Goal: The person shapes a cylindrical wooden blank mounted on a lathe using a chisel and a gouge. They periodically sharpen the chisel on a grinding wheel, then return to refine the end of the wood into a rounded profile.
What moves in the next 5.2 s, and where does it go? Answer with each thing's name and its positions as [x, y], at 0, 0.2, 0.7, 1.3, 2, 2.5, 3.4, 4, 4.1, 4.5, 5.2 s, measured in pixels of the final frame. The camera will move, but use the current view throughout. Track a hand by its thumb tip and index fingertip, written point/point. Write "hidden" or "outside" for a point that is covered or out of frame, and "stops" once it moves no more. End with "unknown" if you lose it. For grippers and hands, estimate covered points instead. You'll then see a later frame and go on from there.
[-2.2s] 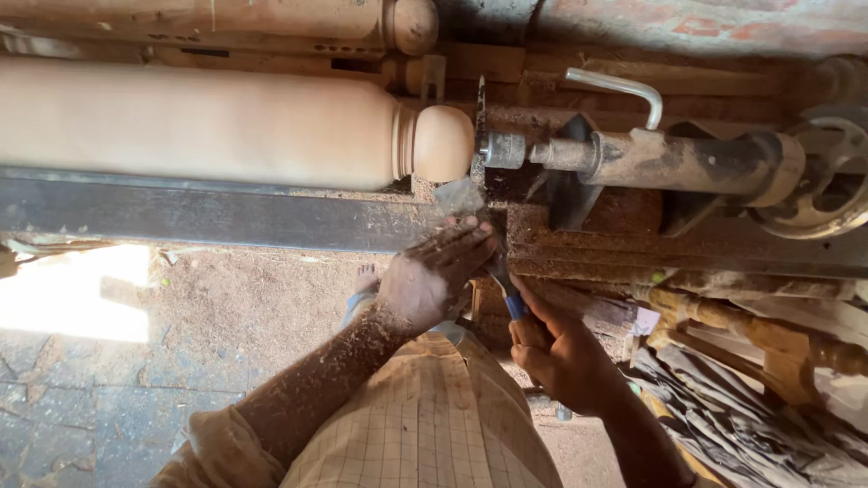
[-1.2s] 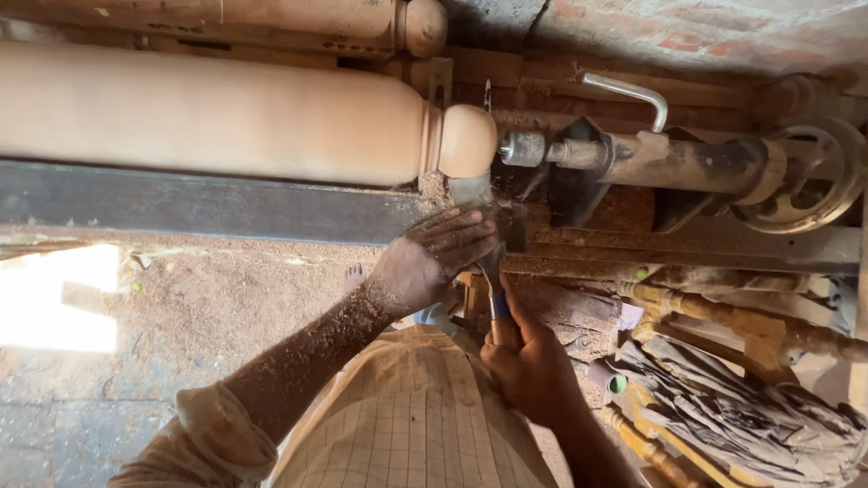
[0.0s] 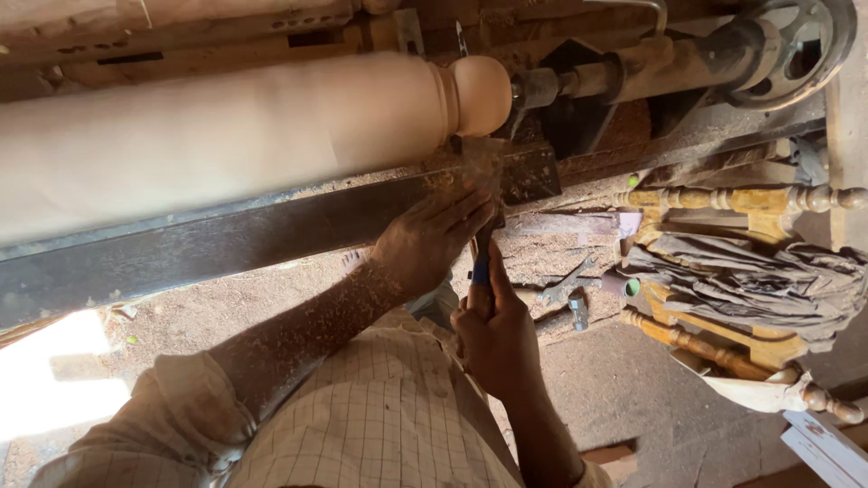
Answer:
wide flat chisel with blue-banded wooden handle: [483, 247] [479, 246] [464, 241] [444, 242] [483, 244] [512, 235] [556, 210] [571, 178] [572, 175] [576, 161] [581, 304]
left hand: [464, 228]/[488, 206] [465, 229]/[487, 205] [457, 232]/[478, 205] [447, 238]/[468, 204] [461, 235]/[482, 210] [486, 223]/[502, 201] [526, 200]/[538, 176] [546, 181]/[538, 161] [544, 177]/[540, 165] [557, 166]/[547, 140] [404, 70]/[399, 64]
right hand: [463, 314]/[494, 244] [458, 313]/[490, 243] [431, 311]/[474, 244] [392, 296]/[450, 239] [467, 312]/[495, 237] [519, 308]/[524, 230] [592, 267]/[559, 199] [623, 223]/[567, 166] [621, 218]/[570, 162] [619, 200]/[567, 153] [591, 345]/[592, 331]

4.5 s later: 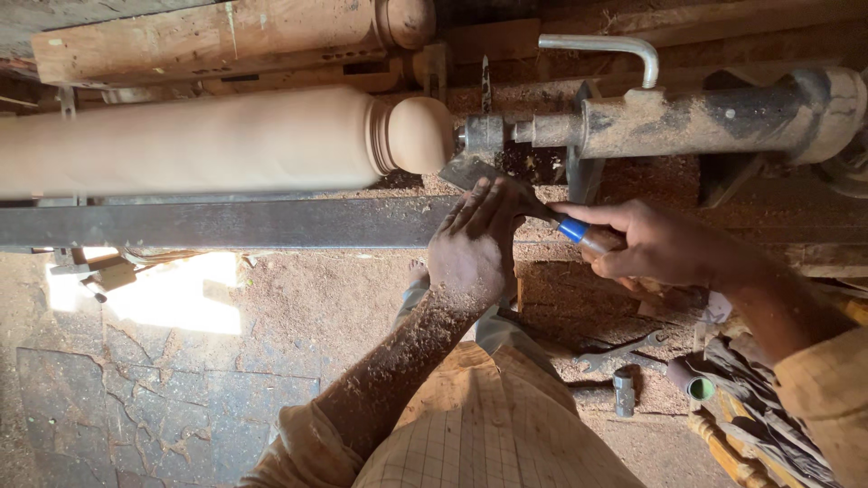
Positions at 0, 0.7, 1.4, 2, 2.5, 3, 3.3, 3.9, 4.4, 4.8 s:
wide flat chisel with blue-banded wooden handle: [549, 216] [591, 380] [579, 311] [572, 191] [569, 200] [569, 207] [568, 207] [569, 216] [559, 237] [538, 250]
left hand: [519, 216]/[513, 187] [410, 101]/[414, 95] [534, 290]/[556, 257] [571, 200]/[561, 180] [577, 210]/[574, 199] [512, 130]/[544, 133] [515, 144]/[542, 142] [534, 177]/[539, 181] [551, 231]/[529, 242] [541, 251]/[522, 239]
right hand: [590, 271]/[557, 205] [585, 431]/[593, 416] [611, 369]/[608, 314] [617, 241]/[601, 186] [620, 249]/[598, 185] [608, 256]/[591, 188] [611, 255]/[598, 194] [603, 264]/[594, 210] [584, 295]/[579, 262] [560, 312]/[554, 271]

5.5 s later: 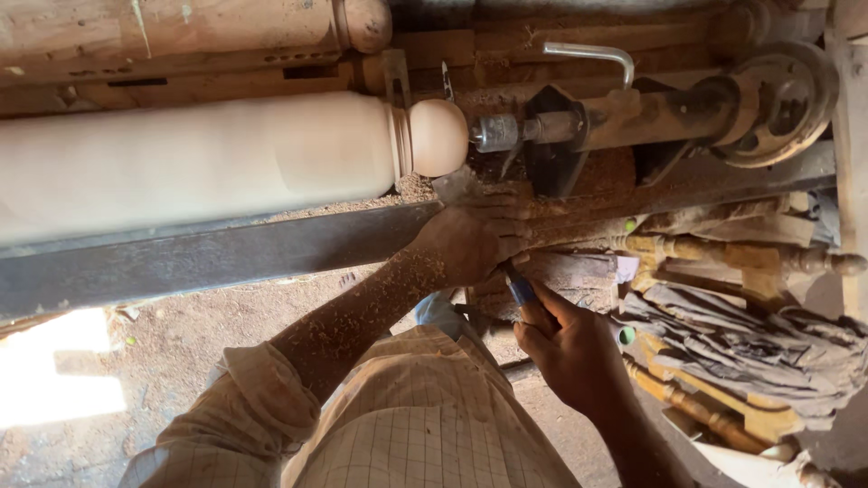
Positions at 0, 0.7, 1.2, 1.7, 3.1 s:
wide flat chisel with blue-banded wooden handle: [507, 268] [473, 284] [457, 285] [434, 281] [548, 323]
left hand: [521, 261]/[522, 245] [489, 274]/[495, 259] [480, 265]/[499, 249] [452, 273]/[476, 254] [476, 338]/[479, 327]
right hand: [520, 325]/[523, 282] [457, 337]/[475, 295] [433, 337]/[456, 296] [399, 329]/[441, 285] [531, 305]/[530, 315]

